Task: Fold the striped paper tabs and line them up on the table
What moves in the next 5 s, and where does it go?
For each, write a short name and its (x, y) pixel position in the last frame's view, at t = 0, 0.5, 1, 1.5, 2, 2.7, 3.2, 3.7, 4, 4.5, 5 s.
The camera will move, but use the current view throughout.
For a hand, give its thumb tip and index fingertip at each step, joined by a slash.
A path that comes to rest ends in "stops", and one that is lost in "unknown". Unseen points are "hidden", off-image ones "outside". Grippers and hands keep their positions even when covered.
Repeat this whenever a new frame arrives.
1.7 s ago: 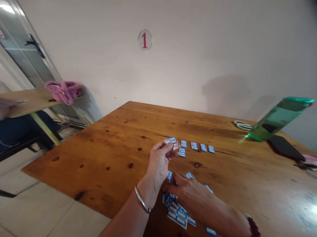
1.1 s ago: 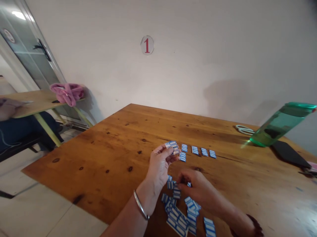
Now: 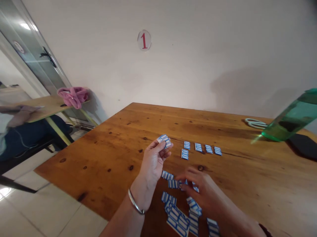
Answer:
stack of blue-striped paper tabs: (165, 141) (167, 142) (166, 142) (166, 143) (167, 142) (169, 143) (169, 143) (168, 143) (168, 143) (168, 143) (177, 149)
wide blue-striped paper sheet: (178, 221) (174, 205) (165, 197) stops
left hand: (167, 142)/(163, 141) (169, 143)/(166, 141) (169, 143)/(166, 142) (169, 143)/(166, 141) (169, 144)/(166, 140) (171, 144)/(168, 141) (171, 145)/(167, 143) (170, 144)/(168, 141) (170, 144)/(167, 141) (171, 144)/(167, 142) (180, 149)/(177, 147)
right hand: (184, 184)/(177, 183) (178, 202)/(176, 203) (208, 212)/(190, 204) (231, 226)/(208, 206) (195, 187)/(188, 180) (182, 183)/(182, 185) (198, 175)/(192, 176) (198, 182)/(194, 184) (201, 173)/(199, 178) (201, 175)/(199, 178) (199, 183)/(196, 183)

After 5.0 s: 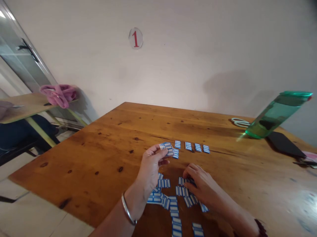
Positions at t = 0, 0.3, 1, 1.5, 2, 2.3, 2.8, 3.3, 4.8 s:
stack of blue-striped paper tabs: (166, 149) (169, 151) (176, 156) (181, 162) (184, 165) (185, 165) (185, 164) (186, 165) (170, 151)
blue-striped paper tab: (184, 182) (183, 181) (188, 167) (188, 165) (188, 165) (189, 166) (189, 165) (188, 167) hidden
left hand: (169, 149)/(167, 147) (172, 151)/(170, 149) (179, 157)/(178, 155) (187, 163)/(187, 162) (192, 165)/(189, 163) (192, 166)/(190, 164) (192, 167)/(191, 163) (191, 168)/(191, 165) (173, 152)/(171, 149)
right hand: (188, 181)/(185, 182) (187, 182)/(183, 182) (187, 167)/(189, 168) (190, 163)/(194, 170) (189, 163)/(194, 169) (189, 163)/(194, 169) (188, 163)/(193, 169) (187, 163)/(194, 170) (215, 209)/(207, 207)

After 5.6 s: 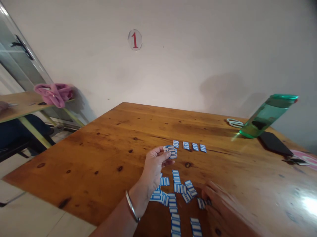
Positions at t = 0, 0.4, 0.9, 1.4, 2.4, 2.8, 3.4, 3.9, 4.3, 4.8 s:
stack of blue-striped paper tabs: (171, 152) (173, 154) (178, 160) (179, 160) (183, 164) (184, 164) (189, 166) stops
blue-striped paper tab: (204, 203) (195, 184) (183, 159) (183, 157) (188, 163) (189, 163) hidden hidden hidden hidden
left hand: (173, 152)/(172, 150) (177, 154)/(175, 153) (185, 160)/(183, 160) (183, 158)/(183, 158) (192, 164)/(187, 165) (191, 165)/(186, 161) (189, 165)/(184, 166) (191, 165)/(184, 167) (193, 167)/(185, 169) (192, 170)/(186, 170)

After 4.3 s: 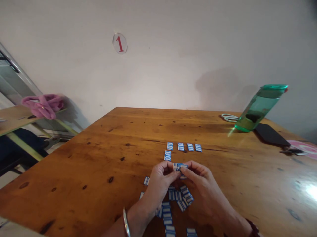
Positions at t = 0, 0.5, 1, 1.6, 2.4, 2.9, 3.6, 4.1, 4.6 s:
left hand: (185, 172)/(178, 174) (186, 174)/(181, 175) (187, 173)/(183, 175) (187, 174)/(185, 177) (183, 172)/(183, 173) (187, 174)/(185, 174) (182, 170)/(178, 166) (166, 162)/(169, 157) (172, 181)/(173, 161)

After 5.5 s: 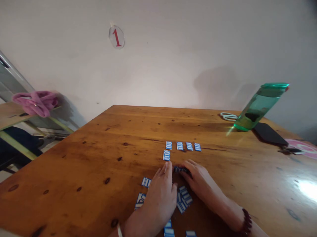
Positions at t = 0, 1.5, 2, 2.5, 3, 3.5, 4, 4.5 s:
stack of blue-striped paper tabs: (179, 170) (179, 172) (178, 175) (176, 175) (184, 164) (180, 156) stops
left hand: (173, 185)/(172, 162) (178, 168)/(177, 170) (174, 174)/(173, 173) (170, 175)/(174, 175) (162, 160)/(164, 157) (159, 158)/(163, 157) stops
right hand: (182, 170)/(178, 173) (176, 173)/(180, 179) (180, 168)/(181, 175) (180, 174)/(179, 180) (187, 162)/(190, 168) (180, 149)/(182, 148) (184, 156)/(182, 163) (184, 157)/(182, 159)

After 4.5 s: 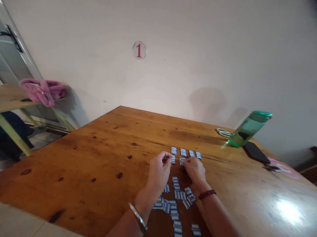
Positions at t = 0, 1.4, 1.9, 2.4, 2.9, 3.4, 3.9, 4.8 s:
blue-striped paper strip: (196, 230) (196, 230) (199, 227) (202, 225) (204, 223) stops
long blue-striped paper strip: (178, 228) (178, 228) (181, 224) (185, 220) (188, 217) stops
wide blue-striped paper sheet: (158, 203) (158, 203) (158, 203) (171, 212) stops
blue-striped paper tab: hidden (159, 182) (159, 182) (159, 182) (159, 182) hidden hidden (165, 188)
left hand: (170, 159)/(174, 159) (157, 172)/(160, 165) (146, 219)/(158, 201) (156, 224)/(169, 208) (160, 170)/(164, 172) (165, 180)/(169, 182) (165, 186)/(169, 188) (167, 187)/(169, 185)

